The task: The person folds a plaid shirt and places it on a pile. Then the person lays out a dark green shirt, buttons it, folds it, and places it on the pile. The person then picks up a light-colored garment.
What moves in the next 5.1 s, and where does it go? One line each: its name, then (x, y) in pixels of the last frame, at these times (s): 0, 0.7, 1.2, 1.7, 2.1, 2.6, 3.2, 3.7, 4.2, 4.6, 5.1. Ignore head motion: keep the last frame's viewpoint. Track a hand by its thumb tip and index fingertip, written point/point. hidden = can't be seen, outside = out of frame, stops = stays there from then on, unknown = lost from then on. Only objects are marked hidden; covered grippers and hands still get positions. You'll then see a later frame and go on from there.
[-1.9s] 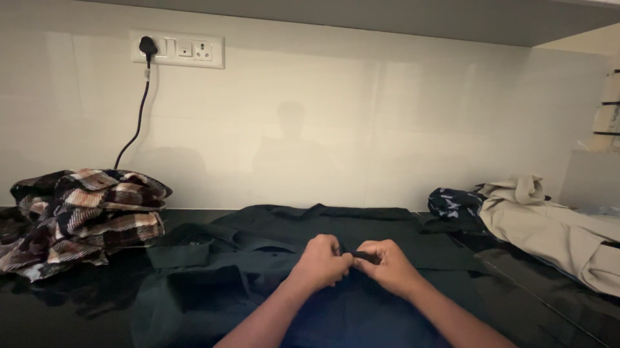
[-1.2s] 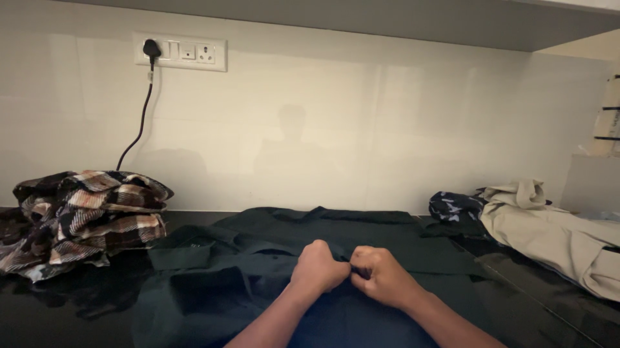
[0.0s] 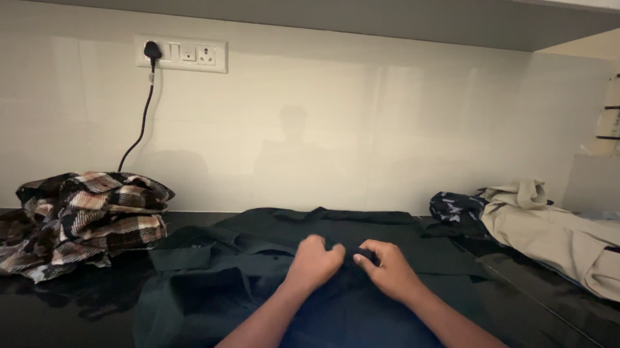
dark green shirt: (318, 277) (320, 277) (320, 277) (320, 277) (319, 277) (312, 276) (305, 275) (305, 278) (293, 275) (283, 274) (280, 272)
left hand: (337, 245)/(325, 255) (319, 221)/(315, 226) (308, 226)/(302, 232) (336, 229)/(330, 236) (361, 277)/(355, 290) (304, 244)/(301, 245) (216, 237)/(211, 212) (227, 225)/(208, 209) (220, 223)/(216, 220) (203, 234)/(217, 226) (221, 227)/(217, 219)
right hand: (354, 258)/(359, 258) (355, 268)/(351, 260) (358, 264)/(362, 258) (368, 269)/(372, 268) (359, 251)/(354, 238) (347, 277)/(333, 264) (348, 281)/(332, 270) (309, 240)/(313, 238) (249, 210)/(244, 199) (238, 223)/(211, 206) (236, 234)/(243, 228)

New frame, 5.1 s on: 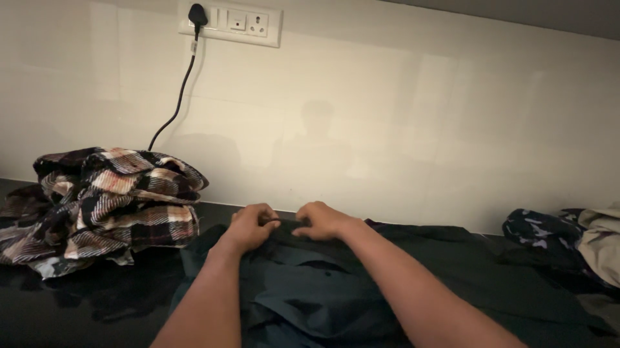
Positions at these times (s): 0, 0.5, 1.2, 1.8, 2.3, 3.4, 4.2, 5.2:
dark green shirt: (344, 285) (352, 287) (360, 288) (362, 288) (379, 288) (401, 304) stops
left hand: (278, 226)/(274, 216) (278, 224)/(272, 217) (267, 221)/(262, 216) (271, 219)/(264, 215) (333, 217)/(340, 218) (440, 283)/(424, 278) (402, 276)/(391, 278) (405, 275)/(403, 281)
right hand: (296, 235)/(303, 229) (329, 233)/(329, 223) (452, 235)/(448, 229) (529, 254)/(531, 249) (478, 254)/(476, 249) (436, 272)/(428, 279) (432, 292)/(441, 289) (426, 275)/(444, 279)

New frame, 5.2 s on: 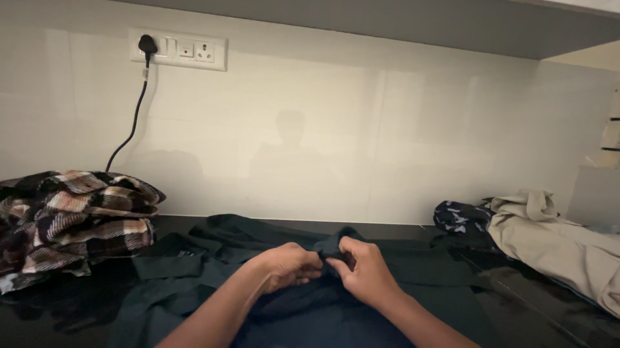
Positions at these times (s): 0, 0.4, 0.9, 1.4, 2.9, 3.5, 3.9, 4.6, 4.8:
dark green shirt: (310, 287) (310, 287) (312, 291) (311, 290) (319, 285) (328, 266) (333, 275) (333, 288) (345, 284)
left hand: (320, 263)/(320, 268) (324, 260)/(319, 260) (331, 256)/(321, 258) (333, 256)/(327, 259) (290, 314)/(286, 251) (291, 231)/(296, 217) (295, 262)/(303, 256) (333, 276)/(288, 234) (351, 299)/(311, 224)
right hand: (330, 261)/(343, 262) (336, 255)/(345, 256) (340, 252)/(346, 255) (342, 249)/(347, 253) (388, 309)/(386, 261) (373, 232)/(373, 217) (369, 281)/(351, 259) (357, 289)/(348, 251) (353, 277)/(348, 260)

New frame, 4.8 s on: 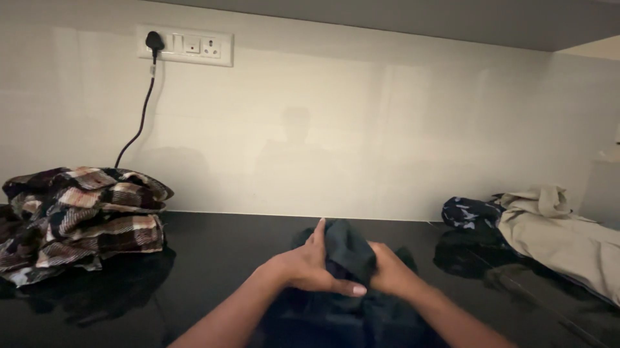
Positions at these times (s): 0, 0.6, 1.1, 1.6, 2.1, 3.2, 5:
dark green shirt: (349, 280) (351, 273) (343, 271) (337, 262) (291, 232) (75, 187) (75, 187)
left hand: (355, 295)/(314, 221) (346, 263)/(326, 215) (316, 286)/(342, 226) (320, 295)/(322, 222) (269, 244)/(269, 210) (161, 185)/(152, 133) (318, 263)/(312, 248)
right hand: (357, 274)/(351, 257) (382, 239)/(389, 247) (358, 284)/(355, 251) (355, 291)/(343, 258) (354, 278)/(360, 237) (354, 275)/(356, 258) (544, 266)/(572, 273)

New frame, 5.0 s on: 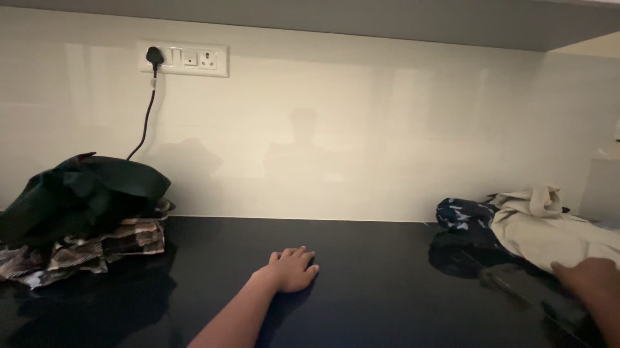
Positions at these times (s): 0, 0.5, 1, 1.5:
light beige garment: (560, 234) (559, 230) (559, 229) (531, 237)

